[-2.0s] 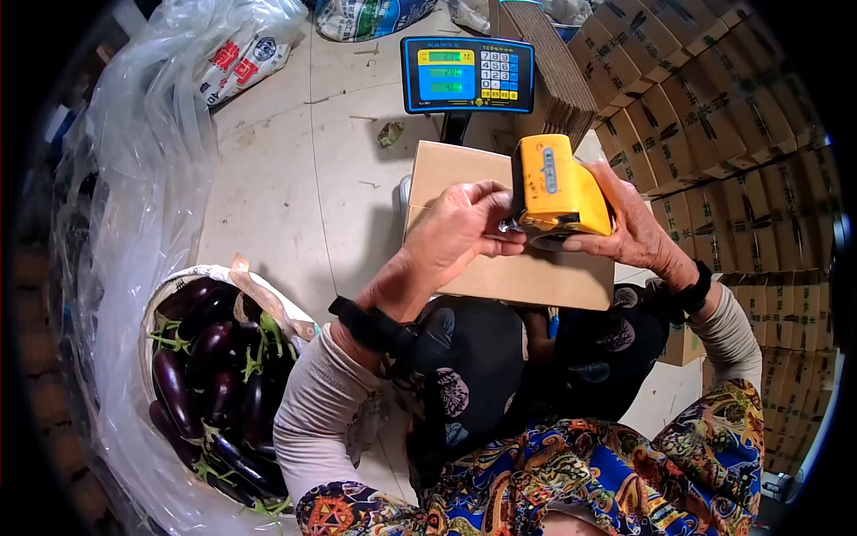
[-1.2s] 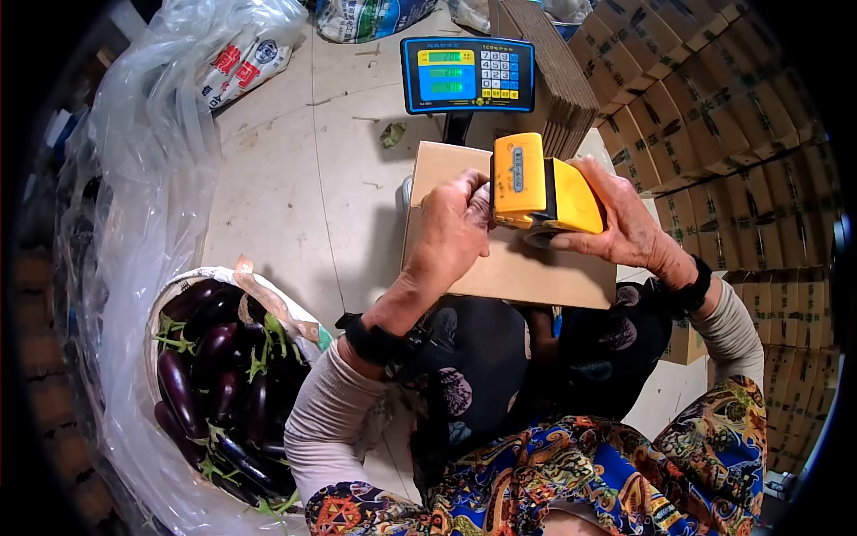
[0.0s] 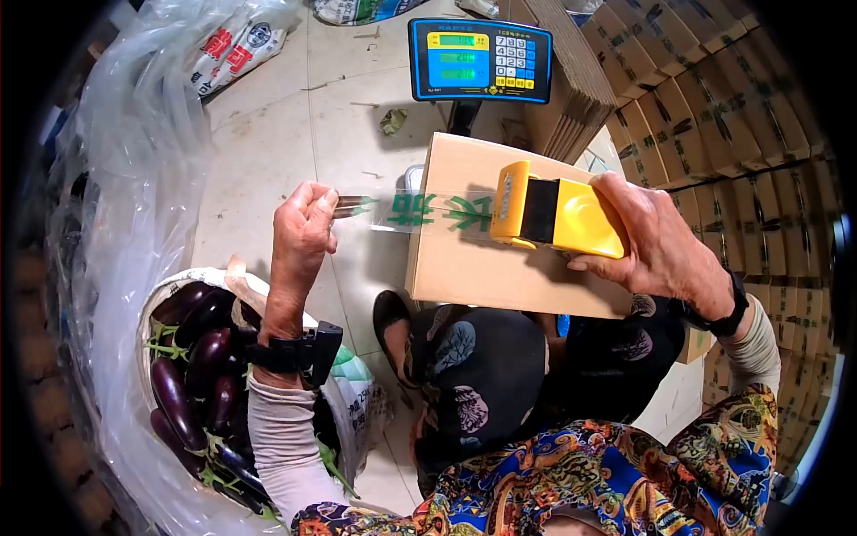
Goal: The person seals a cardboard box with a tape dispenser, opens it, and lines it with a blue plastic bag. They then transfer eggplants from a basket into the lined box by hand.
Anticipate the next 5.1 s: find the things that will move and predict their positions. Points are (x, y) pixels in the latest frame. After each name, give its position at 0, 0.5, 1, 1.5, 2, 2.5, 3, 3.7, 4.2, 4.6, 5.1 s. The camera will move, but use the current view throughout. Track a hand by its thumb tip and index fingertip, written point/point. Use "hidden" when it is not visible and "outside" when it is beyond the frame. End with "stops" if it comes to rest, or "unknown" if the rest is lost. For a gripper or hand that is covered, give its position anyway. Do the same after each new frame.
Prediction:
yellow tape dispenser: (556, 214) (536, 211) (528, 215) (536, 212) (566, 211) (669, 262) (652, 266) (626, 271) (590, 270) (606, 276) (606, 276)
brown cardboard box: (509, 241) (509, 241) (514, 238) (517, 243) (511, 252) (497, 237) (500, 243) (502, 240) (501, 236) (512, 237) (449, 231)
left hand: (334, 189)/(338, 201) (378, 211)/(379, 214) (415, 226)/(405, 221) (418, 188)/(411, 180) (472, 163)/(449, 130) (465, 163)/(448, 132) (476, 156)/(452, 126) (470, 156)/(449, 126) (436, 153)/(403, 131) (444, 152)/(406, 128) (407, 153)/(369, 141)
right hand: (575, 270)/(599, 205) (559, 257)/(577, 194) (552, 261)/(573, 202) (564, 255)/(578, 195) (582, 244)/(595, 197) (668, 289)/(680, 256) (639, 295)/(648, 258) (625, 289)/(631, 268) (578, 276)/(588, 265) (586, 253)/(588, 249) (543, 238)/(537, 250)

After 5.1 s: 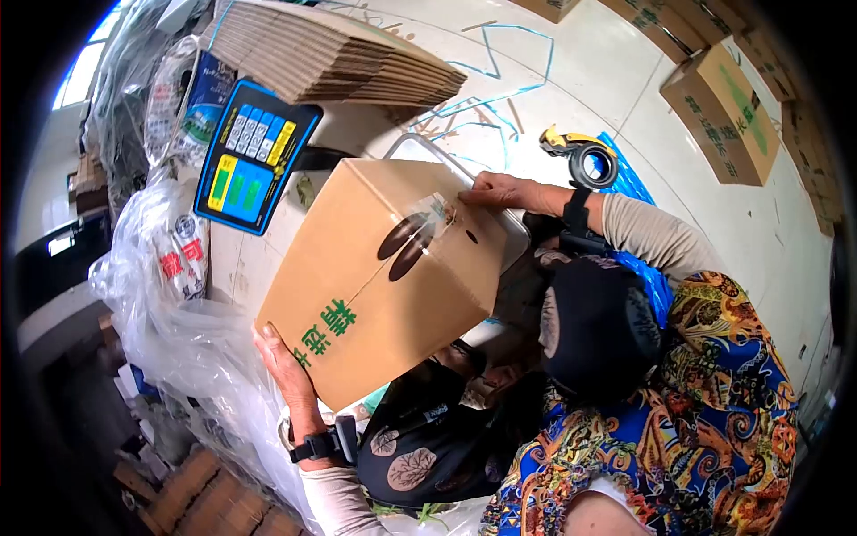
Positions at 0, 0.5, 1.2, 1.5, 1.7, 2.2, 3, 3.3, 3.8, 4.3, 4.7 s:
brown cardboard box: (379, 275) (370, 284) (390, 323) (401, 280) (400, 283) (419, 268) (420, 266) (380, 267) (343, 235) (337, 231) (331, 227)
blue plastic liner bag: (640, 261) (640, 261) (640, 261) (640, 261) (640, 261) (640, 261) (640, 261) (640, 261) (654, 267) (682, 276) (694, 284)
left hand: (266, 327)/(261, 314) (289, 351)/(299, 330) (329, 302)/(314, 281) (329, 281)/(317, 280) (318, 293)/(321, 284) (366, 299)/(341, 297) (353, 286)/(336, 279) (345, 295)/(329, 287) (342, 294)/(321, 297) (343, 291)/(328, 299) (340, 293)/(320, 291)
right hand: (460, 201)/(473, 207) (435, 144)/(395, 120) (470, 388)/(453, 388) (421, 300)/(388, 254) (424, 229)/(427, 199) (445, 181)/(449, 133) (580, 142)/(557, 113) (622, 290)/(629, 245) (625, 286)/(625, 267) (691, 263)/(699, 249) (653, 303)/(665, 289)

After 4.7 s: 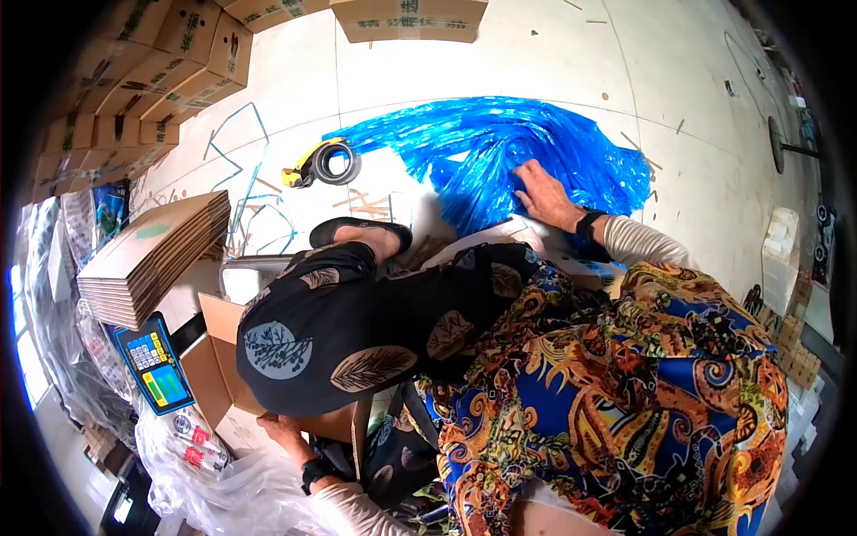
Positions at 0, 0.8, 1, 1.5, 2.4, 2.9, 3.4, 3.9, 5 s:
brown cardboard box: (225, 368) (245, 383) stops
blue plastic liner bag: (498, 154) (429, 164) (403, 155) (406, 180) (367, 165) (280, 208) (250, 451) (255, 534) outside
left hand: (276, 401)/(267, 409) (278, 424)/(262, 410) (275, 426)/(261, 411) (276, 431)/(261, 413) (283, 427)/(271, 409) (267, 437)/(250, 409) (246, 523)/(211, 488) outside (311, 452)/(296, 436)
right hand: (521, 193)/(518, 172) (406, 126)/(401, 122) (403, 91)/(398, 89) (396, 151)/(382, 101) (388, 89)/(390, 88) (382, 58)/(371, 63) (239, 494)/(164, 445) (226, 388)/(216, 386) (214, 391)/(229, 389)

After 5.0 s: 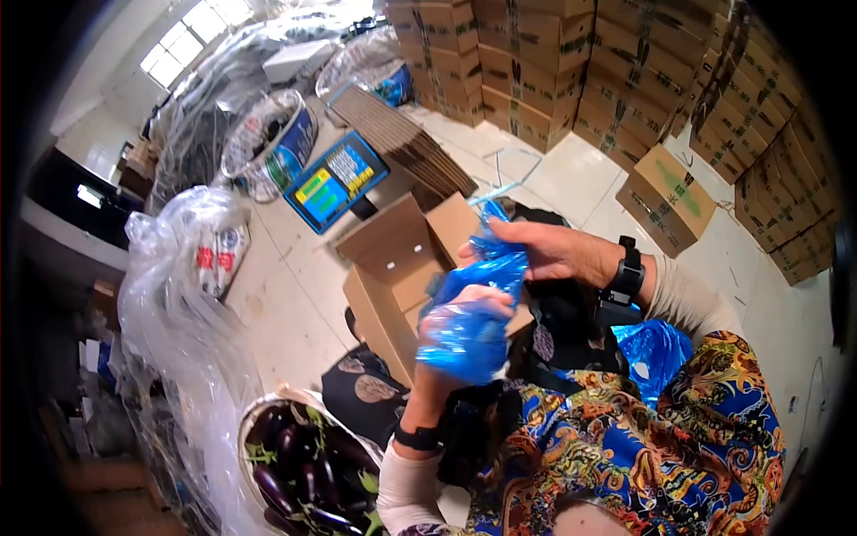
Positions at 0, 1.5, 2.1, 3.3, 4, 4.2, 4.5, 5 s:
blue plastic liner bag: (475, 301) (530, 269) (522, 277) (475, 265) (422, 289) (410, 271) (401, 268) (428, 274)
left hand: (500, 330)/(503, 312) (543, 395)/(560, 378) (526, 223)/(506, 202) (413, 230)/(423, 231) (295, 270)/(298, 282) (290, 260)/(292, 268) (308, 253)/(309, 258) (326, 326)/(327, 323)
right hand: (487, 232)/(465, 248) (556, 145)/(557, 154) (545, 141)/(509, 157) (490, 224)/(491, 223) (493, 201)/(507, 202) (476, 166)/(484, 175) (473, 177)/(485, 182) (555, 196)/(550, 193)

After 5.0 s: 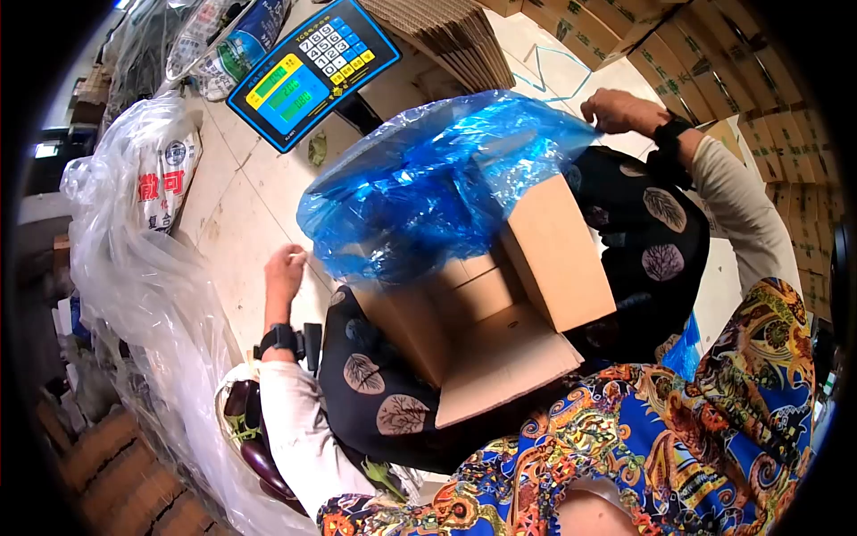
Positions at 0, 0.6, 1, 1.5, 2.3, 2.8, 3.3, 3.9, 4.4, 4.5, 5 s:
blue plastic liner bag: (428, 188) (414, 176) (404, 182) (419, 194) (438, 244) (444, 254) (452, 242) (472, 251) (470, 248) stops
left hand: (299, 256)/(299, 250) (404, 248)/(405, 219) (409, 269)/(415, 247) (370, 298)/(372, 282) (432, 367)/(440, 359) (443, 411)/(445, 389) (319, 266)/(295, 234) (361, 220)/(350, 209) (344, 220)/(326, 205) (352, 217)/(331, 192) (349, 228)/(358, 218)
right hand: (601, 125)/(594, 120) (491, 142)/(480, 115) (500, 203)/(490, 188) (501, 215)/(480, 208) (605, 261)/(602, 256) (543, 170)/(535, 164) (467, 100)/(475, 79) (512, 82)/(515, 60) (486, 187)/(504, 172) (496, 168)/(515, 145) (508, 195)/(506, 192)

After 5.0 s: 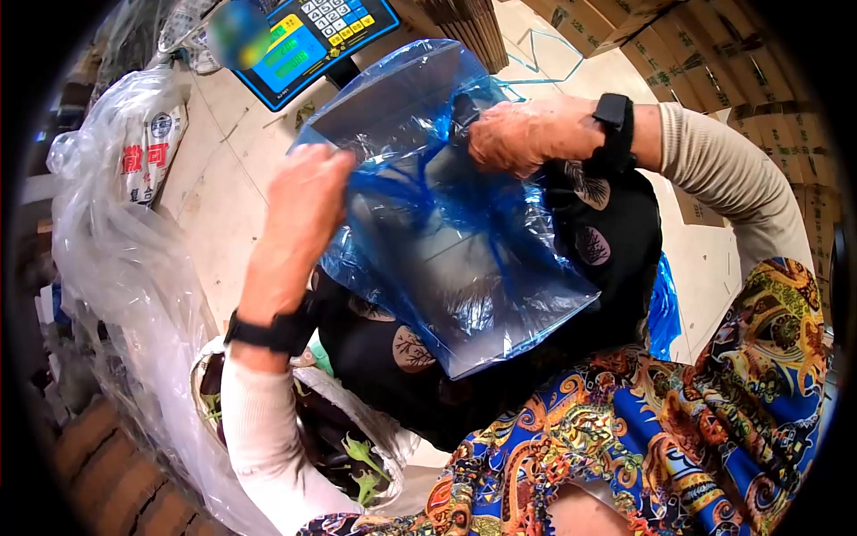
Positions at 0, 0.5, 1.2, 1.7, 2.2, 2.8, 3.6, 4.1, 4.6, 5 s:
blue plastic liner bag: (449, 208) (427, 205) (451, 142) (450, 135) (423, 155) (419, 217) (419, 217) (439, 238) (401, 229) (410, 234)
large purple eggplant: hidden hidden (228, 470) (237, 453) (226, 498) (189, 473) (396, 208) (505, 142) (520, 159) (531, 165)
left hand: (328, 184)/(338, 173) (309, 192)/(314, 176) (317, 417)/(314, 407) (268, 449)/(235, 461) (242, 525)/(243, 501) (224, 497)/(213, 428) (284, 405)/(285, 378) (412, 217)/(404, 197) (460, 220)/(454, 217) (421, 190)/(416, 185)
right hand: (498, 159)/(496, 155) (470, 209)/(423, 189) (460, 210)/(450, 205) (468, 207)/(460, 202) (452, 200)/(452, 192) (208, 413)/(225, 349) (383, 199)/(387, 203) outside/(407, 58) (559, 58)/(470, 79) (584, 70)/(479, 101)

